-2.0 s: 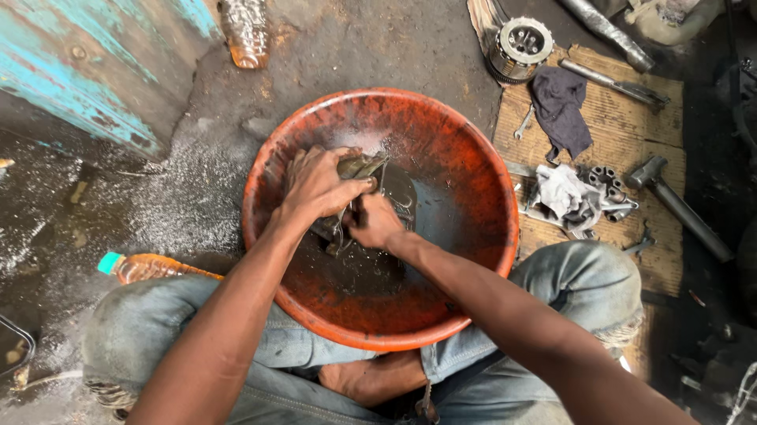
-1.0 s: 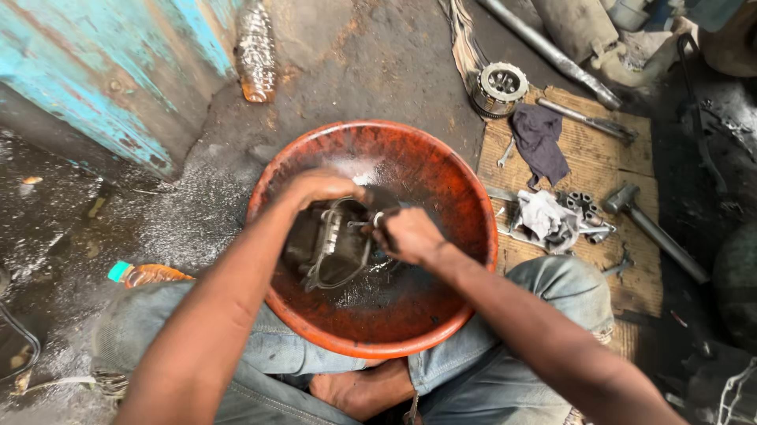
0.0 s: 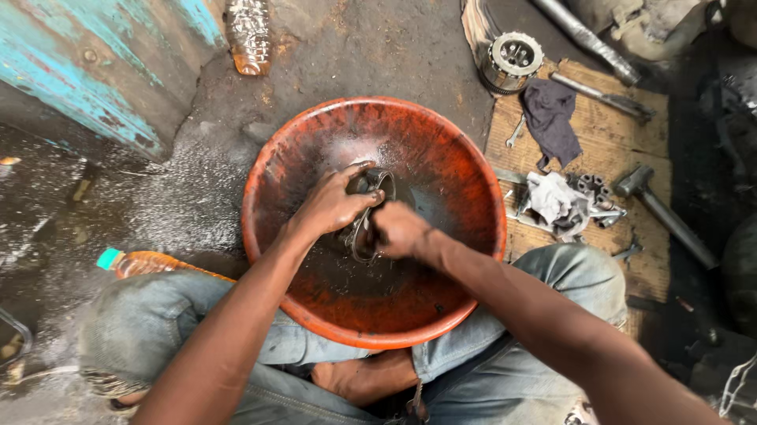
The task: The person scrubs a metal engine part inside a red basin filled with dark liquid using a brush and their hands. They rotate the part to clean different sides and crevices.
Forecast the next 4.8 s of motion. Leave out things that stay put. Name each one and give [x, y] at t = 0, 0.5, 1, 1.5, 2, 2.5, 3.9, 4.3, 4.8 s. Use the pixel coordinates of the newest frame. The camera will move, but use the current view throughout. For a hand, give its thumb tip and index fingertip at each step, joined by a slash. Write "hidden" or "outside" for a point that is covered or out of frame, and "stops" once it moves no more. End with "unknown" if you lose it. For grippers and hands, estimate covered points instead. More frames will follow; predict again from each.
metal engine cover: [364, 217] [364, 221] [364, 216] [349, 223] [341, 210] [346, 211] stops
small cleaning brush: [371, 224] [388, 212] [417, 203] [404, 194] [347, 204] [346, 199] stops
left hand: [378, 198]/[368, 165] [379, 202]/[370, 165] [366, 243]/[336, 175] [360, 177]/[345, 174] [337, 161]/[336, 181] [343, 163]/[340, 178] [338, 163]/[340, 179] [349, 168]/[346, 175] [345, 168]/[346, 177]
right hand: [374, 240]/[379, 232] [386, 232]/[403, 236] [423, 220]/[424, 215] [401, 204]/[407, 200] [339, 213]/[348, 216] [341, 208]/[344, 209] [346, 207]/[352, 210] [348, 209]/[354, 209] [357, 219]/[359, 216]

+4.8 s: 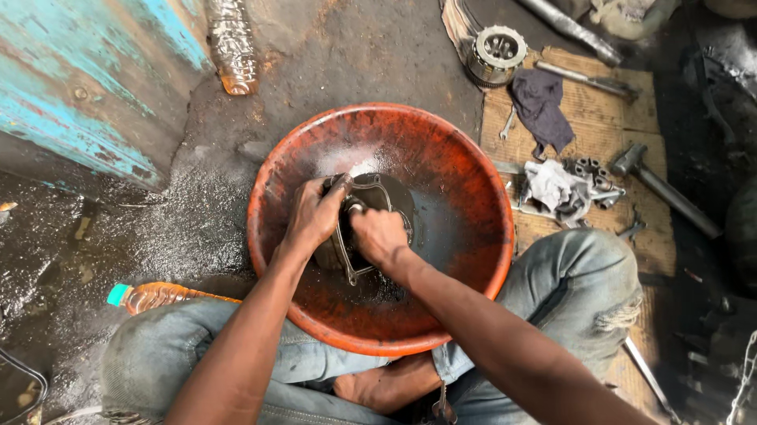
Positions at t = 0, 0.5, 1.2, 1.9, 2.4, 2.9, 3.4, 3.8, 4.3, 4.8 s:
metal engine cover: [350, 227] [350, 228] [350, 222] [354, 223] [358, 204] [368, 195] [374, 197] [370, 197] [373, 198] [376, 196]
small cleaning brush: [354, 209] [360, 212] [354, 218] [417, 178] [392, 198] [367, 201] [368, 222] [370, 209] [365, 217] [368, 217]
left hand: [346, 180]/[347, 189] [351, 181]/[348, 179] [343, 182]/[338, 192] [319, 187]/[332, 182] [328, 198]/[336, 174] [334, 204]/[327, 185] [342, 210]/[325, 182] [349, 215]/[322, 182] stops
right hand: [362, 229]/[363, 226] [360, 225]/[368, 223] [360, 238]/[360, 236] [414, 187]/[412, 192] [399, 217]/[398, 209] [367, 215]/[377, 211] [367, 230]/[380, 219] [366, 226]/[378, 217] [372, 232]/[383, 218] [377, 232]/[386, 222]

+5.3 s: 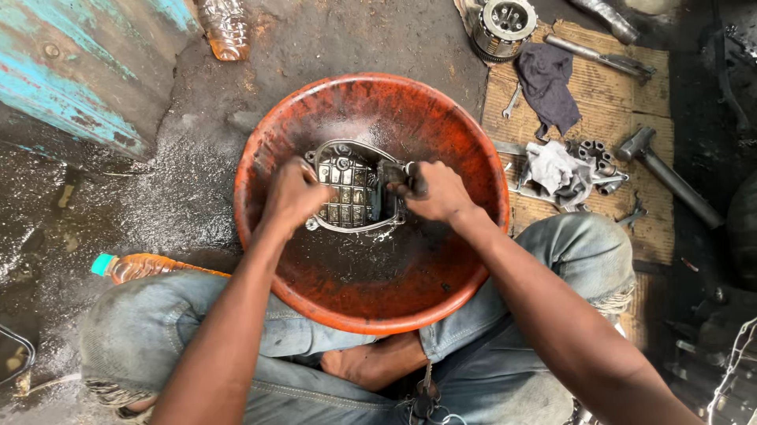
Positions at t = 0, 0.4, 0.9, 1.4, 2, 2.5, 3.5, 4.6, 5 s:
metal engine cover: [352, 188] [347, 193] [337, 191] [333, 191] [334, 184] [332, 182] [326, 183] [323, 182] [321, 188]
small cleaning brush: [397, 175] [414, 167] [376, 163] [333, 192] [335, 183] [332, 179] [328, 171] [321, 163] [313, 161]
left hand: [323, 195]/[310, 182] [312, 164]/[302, 146] [324, 183]/[290, 160] [331, 171]/[310, 136] [318, 177]/[301, 137] [311, 184]/[294, 142] [308, 189]/[299, 145] [299, 191]/[294, 150] [297, 190]/[294, 154]
right hand: [395, 188]/[410, 189] [413, 184]/[425, 175] [380, 178]/[384, 165] [322, 202]/[331, 201] [326, 191]/[334, 197] [316, 183]/[325, 189] [330, 187]/[336, 182] [321, 180]/[325, 173] [312, 176]/[320, 171]

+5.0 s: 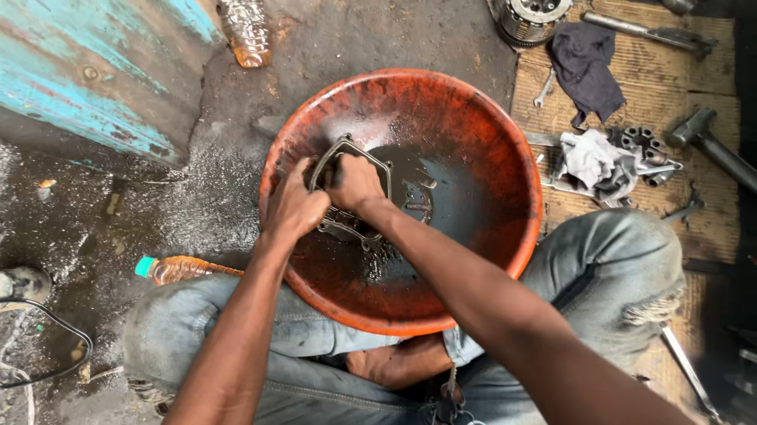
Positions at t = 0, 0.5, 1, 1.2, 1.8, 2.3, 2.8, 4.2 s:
metal engine cover: [341, 194] [344, 195] [361, 185] [360, 192] [361, 185] [363, 194] [360, 194] [369, 191]
small cleaning brush: [335, 165] [338, 171] [360, 178] [368, 181] [365, 195] [362, 207] [436, 162] [380, 192]
left hand: [317, 196]/[314, 161] [317, 199]/[307, 159] [339, 202]/[322, 152] [343, 208]/[333, 156] [343, 202]/[331, 149] [337, 209]/[334, 157] [345, 190]/[334, 152] [357, 197]/[361, 152]
right hand: [333, 180]/[341, 175] [347, 186]/[348, 178] [350, 197]/[356, 191] [366, 198]/[374, 197] [358, 224]/[361, 218] [360, 228]/[372, 221] [434, 173]/[431, 171] [392, 209]/[398, 207]

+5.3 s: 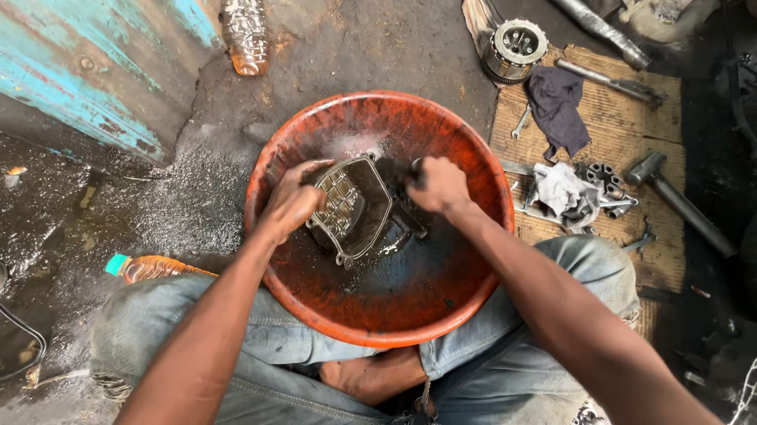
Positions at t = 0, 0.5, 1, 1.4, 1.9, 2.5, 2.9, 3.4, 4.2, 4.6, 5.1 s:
metal engine cover: [351, 208] [366, 203] [367, 200] [366, 202] [367, 200] [362, 208] [362, 208] [359, 203] [358, 189] [363, 194] [368, 195]
small cleaning brush: [412, 175] [349, 192] [352, 190] [357, 180] [347, 183] [349, 186] [346, 184] [408, 153] [347, 173] [351, 176] [354, 178]
left hand: [321, 204]/[329, 167] [343, 165]/[348, 177] [341, 162]/[349, 171] [340, 165]/[345, 172] [335, 168]/[344, 172] [336, 164]/[347, 169] [336, 167]/[345, 174] [341, 174]/[346, 169] [331, 158]/[333, 155] [336, 157]/[341, 163] [339, 164]/[341, 163]
right hand: [409, 184]/[418, 184] [341, 208]/[353, 207] [346, 200]/[355, 202] [347, 195]/[349, 195] [352, 205]/[360, 197] [363, 199]/[363, 197] [364, 197]/[362, 197] [397, 162]/[401, 160] [339, 185]/[345, 191] [342, 197]/[354, 201] [341, 201]/[344, 202]

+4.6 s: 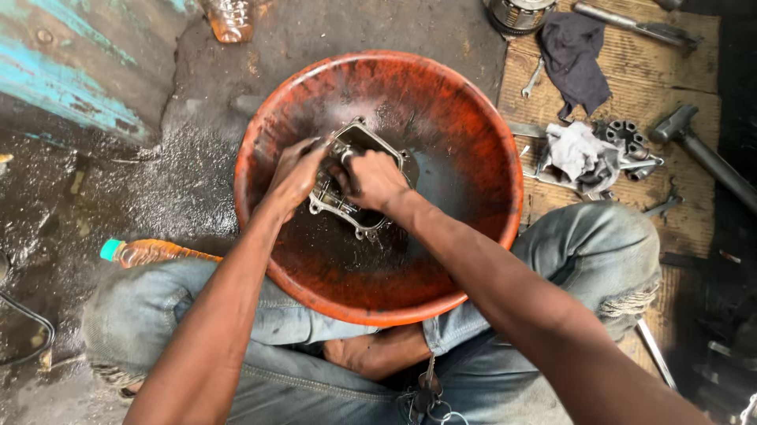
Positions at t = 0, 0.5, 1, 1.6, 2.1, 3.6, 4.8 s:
metal engine cover: [356, 179] [361, 180] [359, 181] [359, 183] [341, 175] [357, 190] [372, 196]
small cleaning brush: [343, 161] [347, 163] [333, 173] [357, 164] [420, 155] [407, 157] [419, 142]
left hand: [324, 142]/[331, 147] [329, 148]/[332, 147] [328, 147]/[331, 146] [334, 148]/[338, 149] [352, 177]/[321, 125] [366, 219]/[352, 127] [400, 204]/[356, 131]
right hand: [335, 184]/[348, 187] [334, 187]/[338, 188] [321, 189]/[328, 187] [347, 207]/[354, 196] [430, 176]/[422, 166] [387, 171]/[379, 160] [419, 162]/[404, 151]

